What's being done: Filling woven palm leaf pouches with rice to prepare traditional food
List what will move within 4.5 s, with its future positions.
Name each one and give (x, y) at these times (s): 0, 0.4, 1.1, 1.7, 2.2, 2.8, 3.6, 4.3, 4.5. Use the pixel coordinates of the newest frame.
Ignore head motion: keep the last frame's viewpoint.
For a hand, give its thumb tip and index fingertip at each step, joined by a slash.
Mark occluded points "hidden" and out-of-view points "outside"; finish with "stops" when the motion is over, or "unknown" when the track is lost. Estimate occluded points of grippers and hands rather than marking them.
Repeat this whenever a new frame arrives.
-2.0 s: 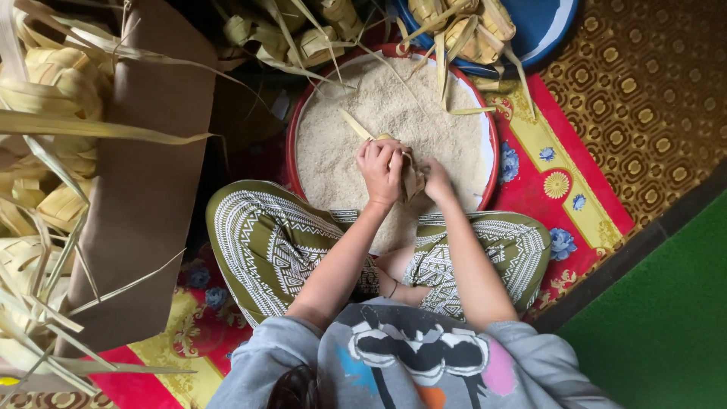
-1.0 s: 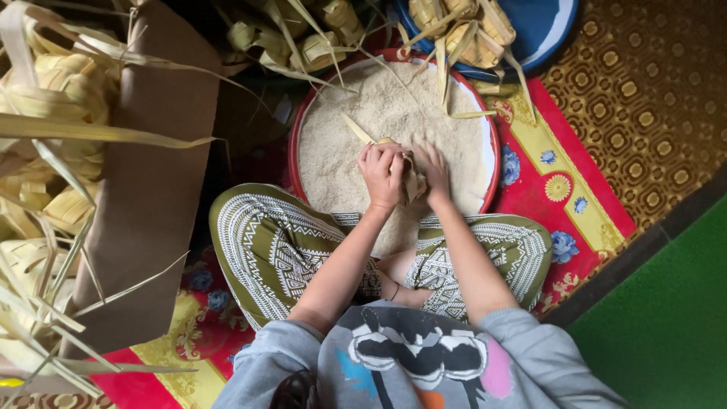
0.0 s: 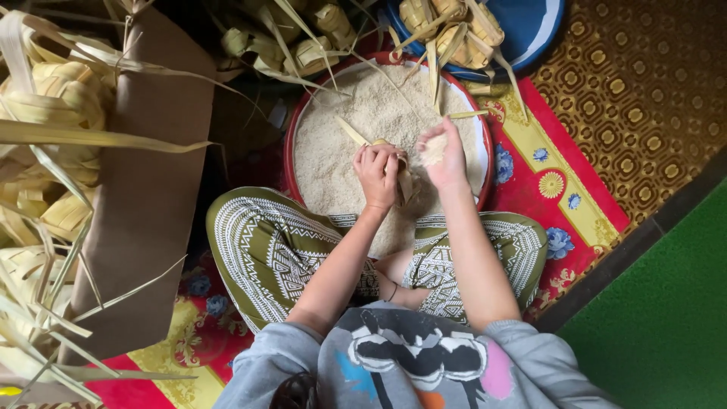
left hand: (397, 154)/(400, 156) (397, 154)/(400, 157) (399, 151)/(401, 155) (399, 152)/(399, 156) (397, 153)/(396, 157) (397, 154)/(398, 157) (419, 176)/(407, 159) (415, 194)/(403, 174) (415, 199)/(405, 179)
right hand: (445, 115)/(438, 131) (420, 169)/(420, 164) (457, 124)/(453, 149) (428, 176)/(432, 175) (438, 154)/(431, 164) (450, 117)/(445, 138) (449, 139)/(441, 152) (409, 143)/(421, 129) (400, 158)/(410, 147)

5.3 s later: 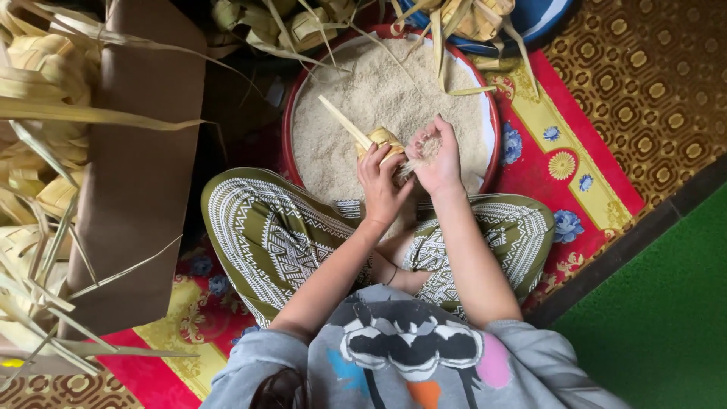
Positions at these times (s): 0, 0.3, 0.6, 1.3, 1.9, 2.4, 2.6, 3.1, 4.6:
left hand: (414, 176)/(402, 157) (416, 177)/(404, 157) (420, 179)/(408, 159) (415, 173)/(396, 153) (420, 176)/(397, 157) (421, 169)/(401, 153) (421, 163)/(401, 148) stops
right hand: (437, 114)/(432, 134) (416, 117)/(417, 109) (417, 137)/(409, 133) (434, 114)/(430, 130) (427, 148)/(430, 138) (415, 148)/(418, 149) (411, 157)/(411, 142) (443, 123)/(435, 118) (418, 129)/(418, 121)

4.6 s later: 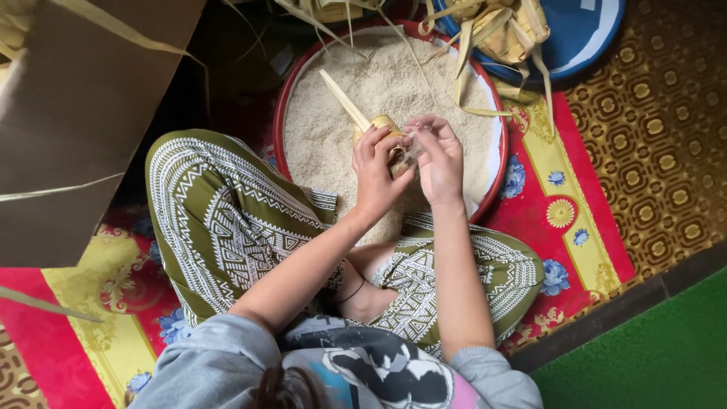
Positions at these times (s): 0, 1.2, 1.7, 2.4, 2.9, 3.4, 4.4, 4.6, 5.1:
woven palm leaf pouch: (386, 141) (385, 139) (388, 141) (388, 141) (391, 143) (399, 144) stops
left hand: (415, 168)/(400, 142) (416, 166)/(402, 142) (418, 166)/(403, 142) (418, 166)/(403, 143) (416, 165)/(402, 145) (420, 168)/(408, 155) (432, 177)/(422, 143) stops
right hand: (420, 127)/(422, 118) (473, 126)/(439, 107) (421, 145)/(416, 150) (473, 117)/(445, 112) (423, 140)/(419, 135) (439, 131)/(426, 142) (438, 146)/(447, 146) (444, 154)/(439, 160) (454, 132)/(457, 123)

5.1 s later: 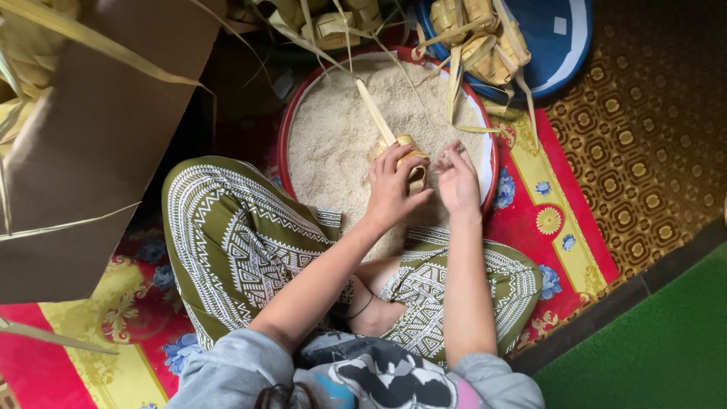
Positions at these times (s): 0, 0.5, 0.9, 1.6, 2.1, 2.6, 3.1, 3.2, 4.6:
right hand: (450, 149)/(452, 141) (425, 155)/(435, 135) (417, 162)/(419, 151) (462, 140)/(448, 158) (454, 132)/(449, 148) (418, 171)/(414, 175) (466, 135)/(458, 156) (480, 127)/(471, 156) (398, 156)/(401, 140)

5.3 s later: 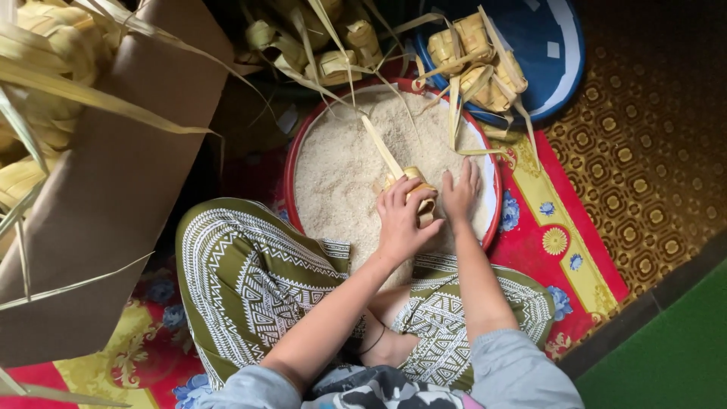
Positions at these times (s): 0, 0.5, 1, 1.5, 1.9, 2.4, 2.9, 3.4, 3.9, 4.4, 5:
right hand: (445, 173)/(466, 158) (434, 178)/(436, 175) (469, 172)/(456, 171) (483, 154)/(475, 172) (435, 190)/(436, 175) (470, 175)/(464, 184) (479, 152)/(470, 172) (436, 181)/(430, 178) (480, 156)/(474, 173) (437, 196)/(447, 196) (469, 165)/(460, 180)

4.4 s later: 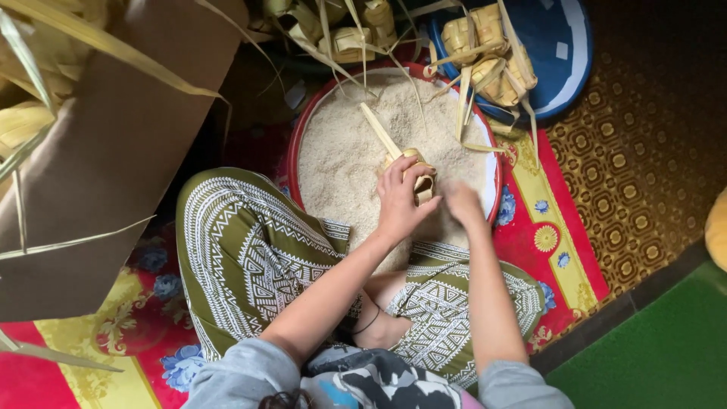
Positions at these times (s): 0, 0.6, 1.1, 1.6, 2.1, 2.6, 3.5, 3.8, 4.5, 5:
right hand: (438, 185)/(446, 185) (473, 155)/(463, 170) (445, 157)/(448, 161) (449, 153)/(440, 162) (485, 151)/(463, 148) (426, 175)/(422, 179) (477, 150)/(461, 153) (434, 181)/(428, 179) (469, 154)/(456, 157) (431, 198)/(426, 182)

